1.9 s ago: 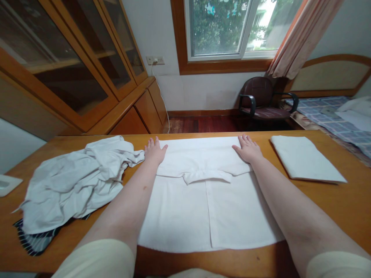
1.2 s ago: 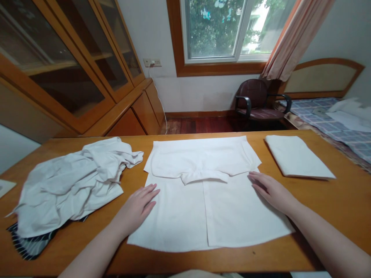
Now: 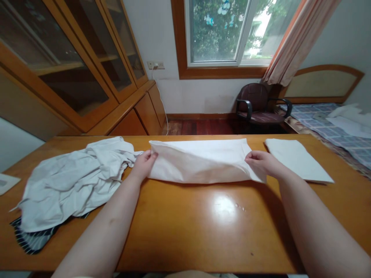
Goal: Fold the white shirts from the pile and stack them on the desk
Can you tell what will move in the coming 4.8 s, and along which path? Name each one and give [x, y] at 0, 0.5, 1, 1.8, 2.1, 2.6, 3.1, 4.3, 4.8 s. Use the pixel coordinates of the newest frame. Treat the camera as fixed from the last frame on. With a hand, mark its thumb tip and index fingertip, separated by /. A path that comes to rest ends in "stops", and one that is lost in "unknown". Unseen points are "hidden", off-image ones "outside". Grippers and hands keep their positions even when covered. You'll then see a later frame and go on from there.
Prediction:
left hand: [156, 155]/[157, 157] [155, 154]/[154, 156] [156, 150]/[155, 153] [158, 148]/[156, 145] [197, 157]/[195, 147] [201, 165]/[197, 153] unknown
right hand: [245, 161]/[247, 164] [246, 161]/[244, 160] [244, 149]/[245, 152] [243, 146]/[246, 151] stops

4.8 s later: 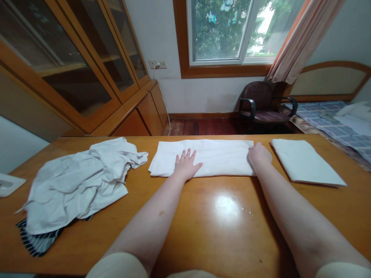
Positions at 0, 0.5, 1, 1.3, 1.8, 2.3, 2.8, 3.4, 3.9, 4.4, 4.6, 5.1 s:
right hand: [251, 147]/[255, 147] [203, 161]/[204, 151] [238, 151]/[243, 143] [225, 155]/[225, 146] [227, 161]/[230, 151] [234, 163]/[245, 151] [231, 159]/[236, 148] [233, 160]/[238, 148] [233, 161]/[238, 150] [203, 170]/[203, 158] [200, 173]/[199, 161] [200, 172]/[199, 161]

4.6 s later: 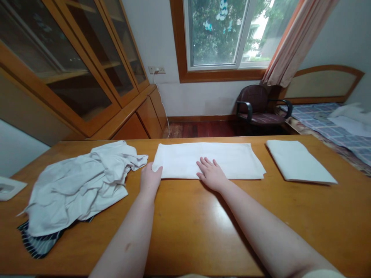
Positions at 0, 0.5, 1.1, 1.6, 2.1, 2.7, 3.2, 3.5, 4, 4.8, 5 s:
white shirt: [206, 161] [206, 160] [216, 159] [220, 159] [221, 159] [218, 161] [212, 172] stops
left hand: [161, 167]/[156, 165] [173, 162]/[167, 158] [193, 165]/[194, 155] [200, 178]/[205, 164] [192, 171]/[183, 158] [203, 190]/[202, 177] [187, 171]/[186, 172] [189, 169]/[187, 173] [187, 169]/[186, 172] [189, 168]/[189, 163] [186, 170]/[187, 168]
right hand: [198, 174]/[197, 163] [198, 173]/[197, 162] [213, 154]/[203, 154] [209, 158]/[206, 158] [215, 155]/[213, 154] [209, 160]/[211, 160] [211, 170]/[209, 166] [212, 163]/[210, 163] [227, 161]/[230, 163] [226, 168]/[229, 174] [225, 166]/[231, 175]

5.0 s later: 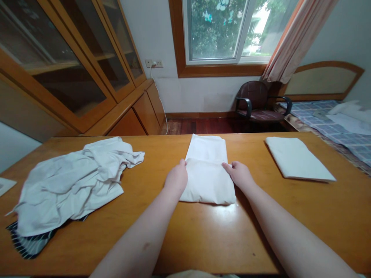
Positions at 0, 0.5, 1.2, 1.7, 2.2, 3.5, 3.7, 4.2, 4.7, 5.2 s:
left hand: [184, 167]/[185, 166] [186, 164]/[183, 168] [210, 183]/[210, 169] [208, 181]/[206, 166] [192, 166]/[192, 158] [200, 172]/[202, 163] [203, 176]/[204, 165] [189, 166]/[187, 155] [202, 189]/[201, 172] unknown
right hand: [223, 164]/[230, 173] [222, 164]/[226, 171] [224, 189]/[231, 188] [229, 193]/[231, 190] [221, 173]/[226, 171] [215, 174]/[209, 164] [204, 177]/[202, 163] [209, 170]/[209, 158] [209, 171]/[209, 158] [226, 168]/[226, 166]

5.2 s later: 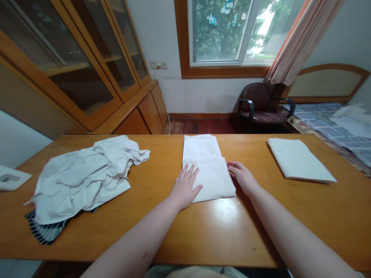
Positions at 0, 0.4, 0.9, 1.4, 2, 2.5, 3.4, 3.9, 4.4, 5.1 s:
white shirt: [205, 166] [205, 166] [206, 167] [207, 168] [208, 168] [208, 168] [207, 172] [195, 165] [199, 161] [199, 162]
right hand: [229, 166]/[228, 165] [231, 193]/[235, 195] [231, 192]/[232, 198] [231, 195]/[237, 201] [209, 180]/[209, 166] unknown

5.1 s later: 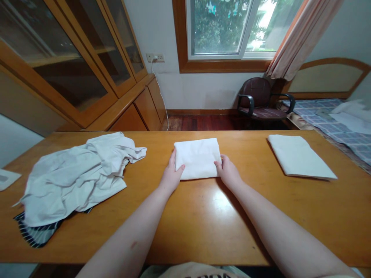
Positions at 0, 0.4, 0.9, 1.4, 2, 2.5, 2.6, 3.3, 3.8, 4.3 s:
left hand: [184, 165]/[174, 150] [180, 166]/[179, 154] [181, 166]/[178, 153] [195, 158]/[195, 148] [181, 154]/[176, 147] [192, 160]/[190, 149] [196, 162]/[194, 152] [173, 153]/[170, 146] [178, 156]/[178, 148] [179, 155]/[175, 148]
right hand: [217, 162]/[219, 155] [215, 165]/[211, 157] [217, 164]/[217, 154] [201, 154]/[199, 147] [207, 154]/[212, 145] [207, 155]/[205, 146] [204, 157]/[202, 148] [225, 148]/[224, 143] [218, 150]/[217, 144] [212, 154]/[216, 144]

